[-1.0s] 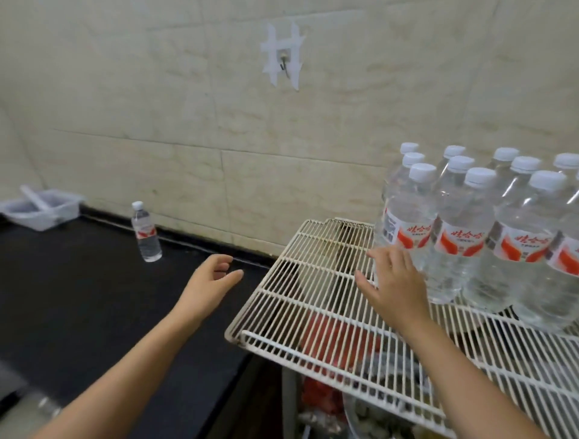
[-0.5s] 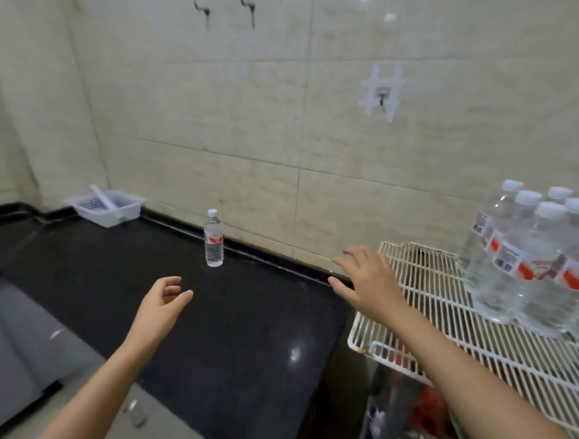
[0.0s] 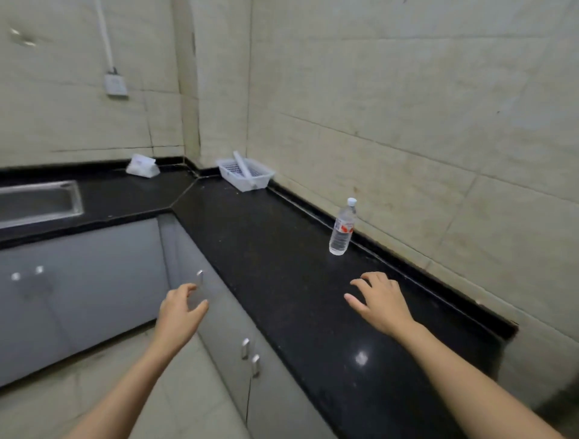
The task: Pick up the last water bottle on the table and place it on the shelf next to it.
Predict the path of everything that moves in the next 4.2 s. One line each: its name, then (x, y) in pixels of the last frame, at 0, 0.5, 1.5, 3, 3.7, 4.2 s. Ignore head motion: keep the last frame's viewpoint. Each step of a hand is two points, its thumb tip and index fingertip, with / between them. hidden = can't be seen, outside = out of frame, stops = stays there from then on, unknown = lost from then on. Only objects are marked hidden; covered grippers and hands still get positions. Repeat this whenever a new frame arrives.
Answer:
clear water bottle with red label: (343, 228) (343, 228) (343, 228) outside hidden hidden
left hand: (204, 305)/(195, 291) (226, 261)/(218, 250) (279, 258)/(274, 264) outside/(479, 419) outside outside
right hand: (344, 292)/(350, 278) (315, 250)/(327, 241) (331, 234)/(357, 232) outside unknown

